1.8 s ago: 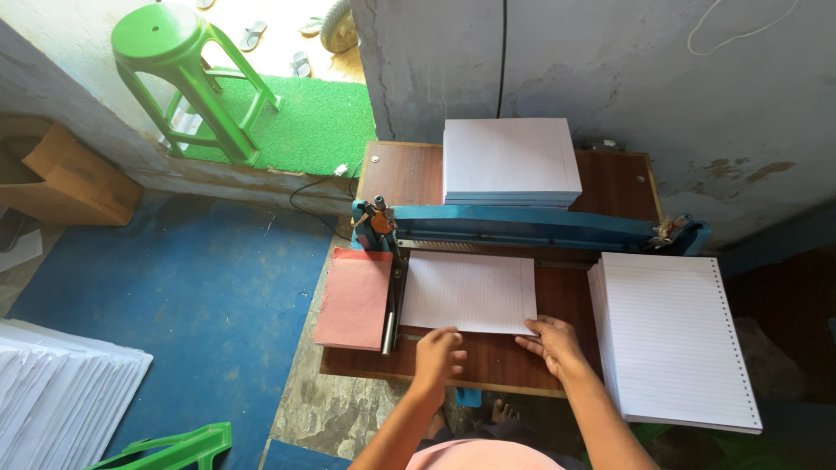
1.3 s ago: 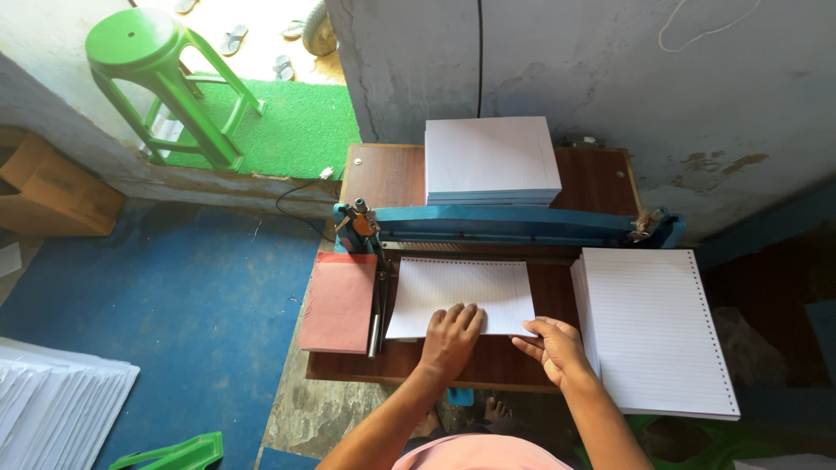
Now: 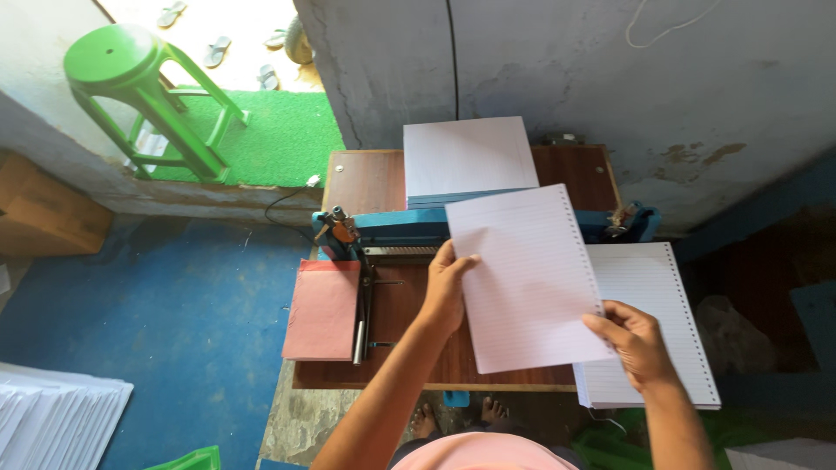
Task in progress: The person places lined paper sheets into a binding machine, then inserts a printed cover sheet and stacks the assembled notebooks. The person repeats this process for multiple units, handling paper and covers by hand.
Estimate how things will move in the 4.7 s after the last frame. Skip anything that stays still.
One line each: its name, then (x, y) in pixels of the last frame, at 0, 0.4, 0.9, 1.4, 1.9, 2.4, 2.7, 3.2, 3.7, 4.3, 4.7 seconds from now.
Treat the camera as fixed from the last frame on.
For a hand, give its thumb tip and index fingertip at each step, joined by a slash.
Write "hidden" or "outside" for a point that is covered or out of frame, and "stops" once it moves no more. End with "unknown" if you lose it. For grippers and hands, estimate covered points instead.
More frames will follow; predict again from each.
bundle of lined paper sheets: (529, 277) (625, 308) (642, 324) (643, 323) (639, 321) stops
left hand: (475, 260)/(476, 241) (569, 274)/(559, 256) (588, 290)/(574, 274) (589, 293)/(573, 272) (603, 296)/(554, 278) (620, 295)/(582, 280) (620, 298)/(578, 287) (622, 310)/(562, 303) (538, 264)/(510, 255) (495, 255)/(480, 250) (497, 250)/(484, 244)
right hand: (587, 322)/(585, 317) (694, 352)/(688, 345) (701, 368)/(704, 357) (703, 362)/(713, 355) (704, 332)/(691, 333) (686, 333)/(697, 341) (714, 320)/(704, 332) (692, 315)/(700, 324) (574, 194)/(579, 182) (509, 190)/(506, 180) (511, 184)/(508, 180)

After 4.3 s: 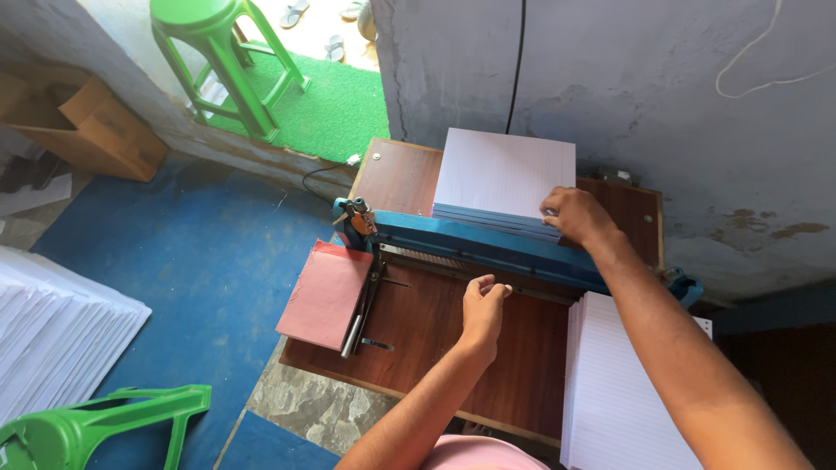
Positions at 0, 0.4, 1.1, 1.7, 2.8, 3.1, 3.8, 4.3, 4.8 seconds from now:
bundle of lined paper sheets: (507, 174) (506, 172) (506, 170) (507, 167) (485, 214) (455, 287) (451, 313) (443, 306) (443, 306)
left hand: (506, 288)/(493, 276) (510, 282)/(500, 271) (527, 256)/(534, 252) (484, 174)/(485, 185) (432, 248)/(437, 242) (405, 321)/(410, 318) (412, 333)/(418, 330) (408, 322)/(413, 321) (407, 321)/(411, 327)
right hand: (540, 221)/(540, 210) (544, 215)/(542, 210) (545, 211)/(543, 207) (548, 206)/(546, 202) (550, 262)/(548, 258) (513, 338)/(511, 330) (509, 353)/(515, 345) (500, 338)/(505, 331) (498, 338)/(502, 331)

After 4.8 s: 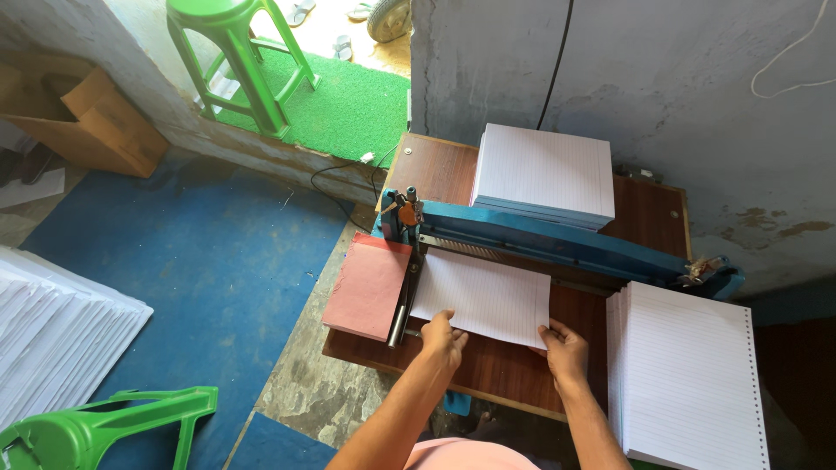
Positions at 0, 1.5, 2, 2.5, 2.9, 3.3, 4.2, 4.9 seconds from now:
bundle of lined paper sheets: (482, 298) (481, 297) (481, 297) (483, 298) (482, 299) (489, 308) (567, 274) (687, 372)
left hand: (450, 311)/(450, 319) (454, 317)/(448, 327) (455, 316)/(446, 328) (452, 316)/(446, 328) (451, 335)/(451, 331) (490, 356)/(506, 329) (543, 263)/(547, 255) (659, 337)/(638, 318)
right hand: (542, 328)/(543, 321) (526, 353)/(548, 321) (525, 353)/(549, 320) (539, 329)/(546, 325) (543, 338)/(540, 337) (554, 352)/(552, 352) (609, 322)/(601, 310) (739, 414)/(731, 405)

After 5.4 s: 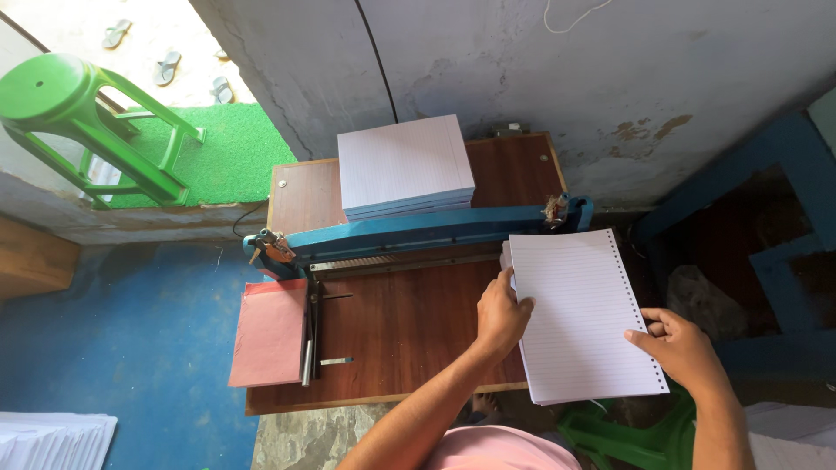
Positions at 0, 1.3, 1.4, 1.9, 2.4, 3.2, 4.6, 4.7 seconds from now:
left hand: (529, 304)/(510, 270) (520, 296)/(484, 298) (501, 286)/(472, 287) (434, 279)/(419, 275) (429, 274)/(435, 273) (429, 254)/(438, 254) (372, 181)/(376, 184) (370, 183)/(377, 185)
right hand: (627, 333)/(644, 317) (624, 259)/(642, 243) (590, 239)/(607, 217) (434, 193)/(435, 178) (431, 197)/(428, 186) (430, 188)/(431, 186) (460, 152)/(462, 162) (459, 162)/(459, 165)

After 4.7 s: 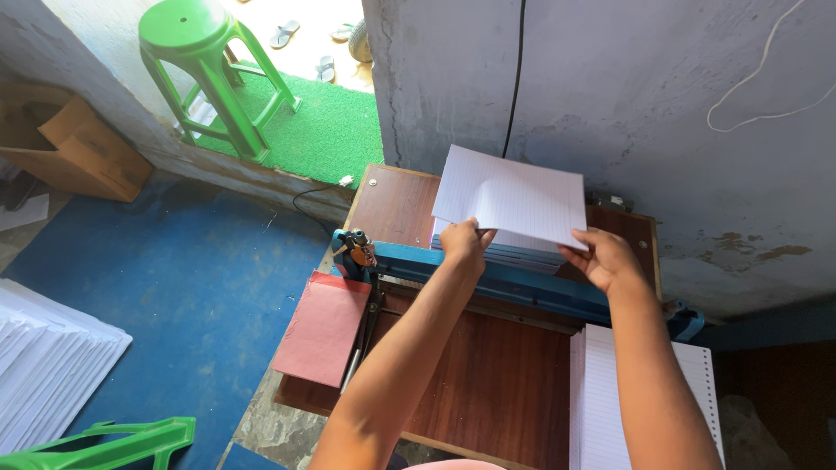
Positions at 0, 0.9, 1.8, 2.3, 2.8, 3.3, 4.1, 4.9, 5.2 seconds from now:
bundle of lined paper sheets: (511, 197) (454, 350) (451, 338) (443, 336) stops
left hand: (474, 218)/(477, 221) (403, 385)/(414, 388) (413, 358)/(421, 358) (403, 354)/(409, 358) (404, 354)/(406, 366) (402, 361)/(404, 363) stops
right hand: (574, 229)/(569, 229) (514, 405)/(512, 396) (506, 377)/(512, 367) (496, 375)/(504, 365) (481, 389)/(504, 365) stops

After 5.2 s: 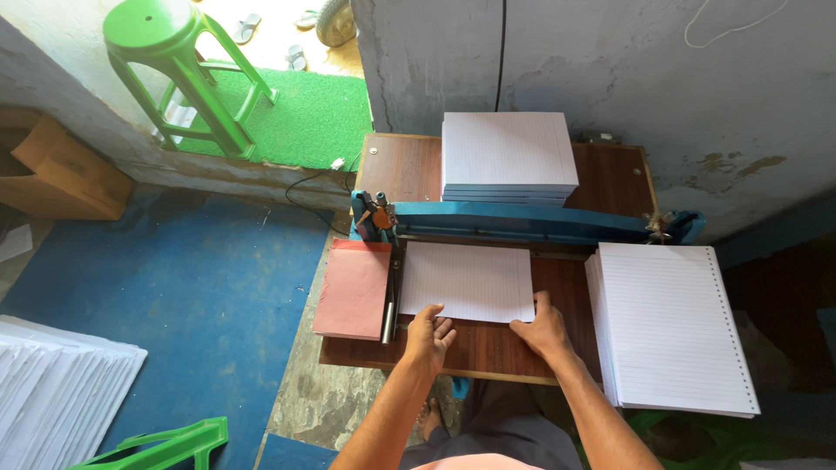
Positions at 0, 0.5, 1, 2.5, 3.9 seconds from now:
bundle of lined paper sheets: (466, 281) (467, 281) (471, 285) (625, 271) (683, 323)
left hand: (439, 306)/(436, 312) (436, 309)/(437, 313) (467, 347)/(460, 318) (570, 253)/(573, 237) (629, 300)/(606, 272)
right hand: (513, 321)/(532, 299) (526, 303)/(525, 304) (535, 320)/(530, 320) (672, 331)/(661, 319) (728, 358)/(745, 355)

